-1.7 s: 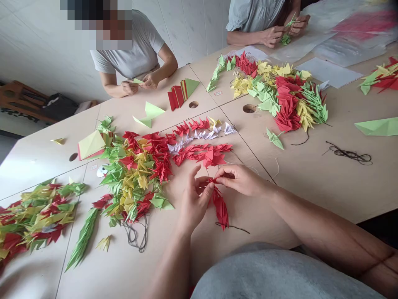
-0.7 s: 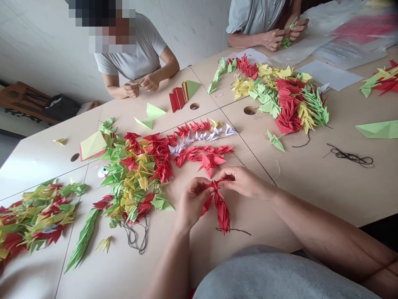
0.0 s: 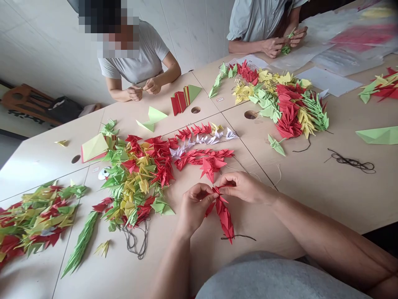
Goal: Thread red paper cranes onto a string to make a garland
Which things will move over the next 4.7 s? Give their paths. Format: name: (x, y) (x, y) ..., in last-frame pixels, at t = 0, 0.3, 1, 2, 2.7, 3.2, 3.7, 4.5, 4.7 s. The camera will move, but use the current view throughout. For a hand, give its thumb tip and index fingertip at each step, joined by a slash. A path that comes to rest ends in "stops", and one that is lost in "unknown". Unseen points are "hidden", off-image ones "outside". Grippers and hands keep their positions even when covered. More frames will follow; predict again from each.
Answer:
string of red paper cranes: (217, 193) (217, 193) (216, 190) (213, 184) (211, 184) (212, 184) (213, 184) (215, 180) (216, 180)
left hand: (220, 193)/(213, 195) (217, 191)/(210, 194) (211, 186)/(207, 189) (214, 189)/(200, 170) (209, 185)/(194, 169) (210, 185)/(197, 170) (215, 188)/(203, 171) (224, 199)/(207, 171) (224, 198)/(208, 172)
right hand: (216, 191)/(219, 193) (215, 190)/(219, 192) (216, 187)/(221, 191) (217, 176)/(211, 168) (217, 187)/(221, 182) (217, 188)/(215, 186) (216, 187)/(214, 190) (220, 178)/(223, 183) (220, 177)/(223, 183)

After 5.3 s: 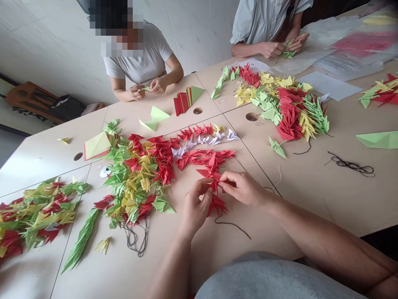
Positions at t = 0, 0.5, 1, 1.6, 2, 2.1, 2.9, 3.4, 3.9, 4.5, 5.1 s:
string of red paper cranes: (214, 183) (215, 185) (215, 188) (215, 188) (215, 188) (215, 188) (215, 187) (214, 183) (214, 179) (213, 178) (212, 175)
left hand: (213, 188)/(214, 182) (216, 189)/(213, 184) (222, 195)/(212, 194) (218, 191)/(213, 192) (217, 191)/(210, 193) (217, 191)/(211, 194) (214, 188)/(207, 189) (218, 191)/(210, 192) (214, 184)/(213, 184) (209, 189)/(207, 178) (214, 190)/(206, 170)
right hand: (219, 184)/(222, 189) (215, 189)/(222, 192) (216, 195)/(224, 195) (216, 191)/(223, 194) (218, 192)/(226, 195) (218, 192)/(226, 195) (217, 189)/(225, 194) (216, 191)/(223, 194) (213, 183)/(219, 188) (217, 175)/(221, 186) (222, 170)/(215, 159)

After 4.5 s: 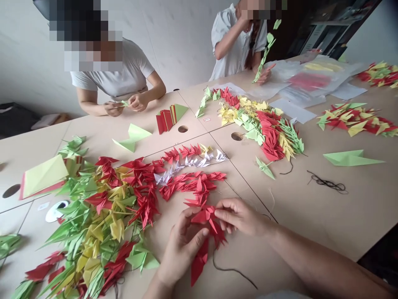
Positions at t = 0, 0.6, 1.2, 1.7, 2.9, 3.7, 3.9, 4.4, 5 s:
left hand: (204, 228)/(200, 212) (210, 228)/(198, 201) (205, 223)/(195, 215) (209, 233)/(202, 221) (214, 236)/(204, 213) (205, 227)/(201, 221) (202, 224)/(199, 219) (196, 218)/(193, 214) (204, 223)/(204, 213)
right hand: (213, 211)/(218, 221) (219, 203)/(208, 188) (215, 231)/(204, 213) (212, 233)/(209, 227) (217, 214)/(222, 222) (212, 227)/(206, 216) (214, 231)/(208, 217) (218, 247)/(213, 249) (214, 227)/(205, 204)

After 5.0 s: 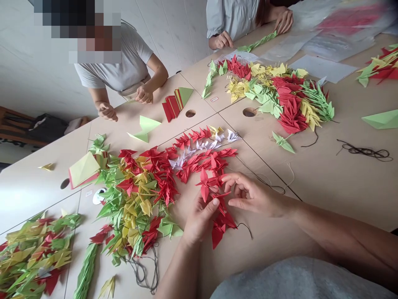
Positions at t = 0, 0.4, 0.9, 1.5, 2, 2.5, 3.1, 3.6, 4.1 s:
string of red paper cranes: (215, 188) (218, 188) (219, 189) (221, 187) (221, 188) (221, 192) (223, 197) stops
left hand: (219, 199)/(219, 190) (232, 210)/(226, 193) (230, 212)/(227, 197) (229, 211)/(227, 198) (227, 209)/(229, 195) (220, 201)/(223, 197) (228, 209)/(221, 205) (227, 207)/(227, 207) (231, 209)/(228, 210)
right hand: (229, 202)/(219, 183) (226, 198)/(232, 204) (228, 195)/(233, 200) (229, 191)/(235, 197) (228, 192)/(233, 198) (228, 199)/(236, 203) (227, 211)/(234, 210) (226, 209)/(232, 209) (226, 212)/(229, 212)

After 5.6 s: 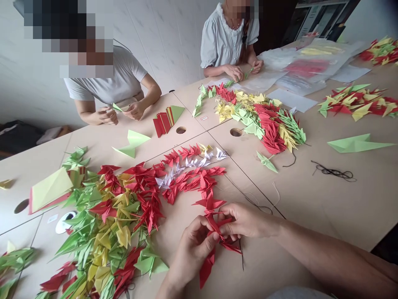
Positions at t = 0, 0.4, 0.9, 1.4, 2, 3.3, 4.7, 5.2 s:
right hand: (215, 235)/(215, 233) (216, 238)/(221, 237) (215, 240)/(215, 237) (216, 238)/(218, 239) (218, 242)/(216, 238) (217, 235)/(231, 237) outside (231, 225)/(234, 226)

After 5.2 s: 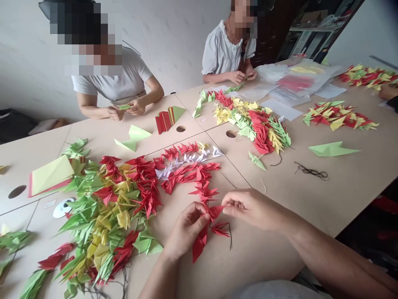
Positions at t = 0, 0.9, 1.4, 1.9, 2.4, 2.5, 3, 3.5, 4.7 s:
left hand: (211, 213)/(206, 217) (216, 219)/(213, 220) (219, 222)/(213, 223) (218, 225)/(209, 223) (217, 220)/(210, 224) (216, 220)/(211, 224) (215, 220)/(211, 220) (218, 229)/(211, 222) (217, 228)/(211, 224)
right hand: (222, 207)/(225, 210) (212, 221)/(218, 221) (212, 220)/(220, 222) (214, 222)/(223, 222) (213, 221)/(222, 222) (213, 222)/(222, 222) (212, 217)/(222, 221) (213, 222)/(218, 221) (212, 223)/(213, 223)

